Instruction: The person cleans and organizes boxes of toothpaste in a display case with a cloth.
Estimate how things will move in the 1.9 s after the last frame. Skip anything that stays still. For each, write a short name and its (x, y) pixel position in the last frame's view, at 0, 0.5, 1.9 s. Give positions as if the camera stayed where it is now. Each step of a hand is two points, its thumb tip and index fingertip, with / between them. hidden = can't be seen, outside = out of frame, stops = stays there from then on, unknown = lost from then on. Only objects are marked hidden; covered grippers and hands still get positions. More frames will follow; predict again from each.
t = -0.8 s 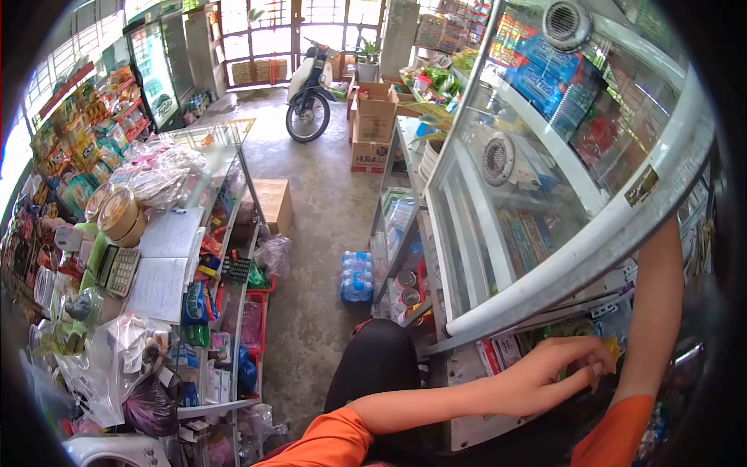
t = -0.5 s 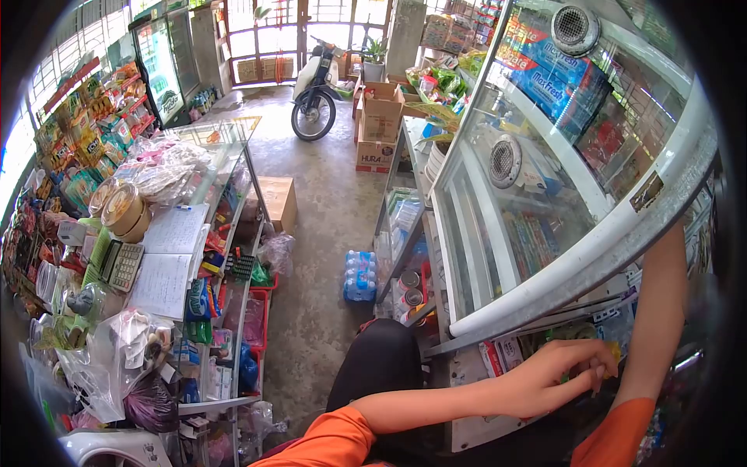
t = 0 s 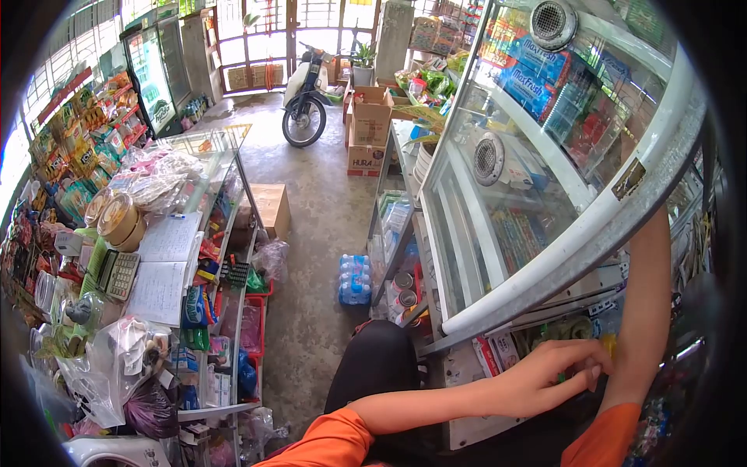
green toothpaste box: (587, 96) (578, 109) (612, 107)
left hand: (596, 371)/(606, 368) (598, 376)/(608, 371) (598, 336)/(606, 337)
right hand: (607, 123)/(595, 103) (603, 111)/(589, 91) (621, 108)/(638, 100)

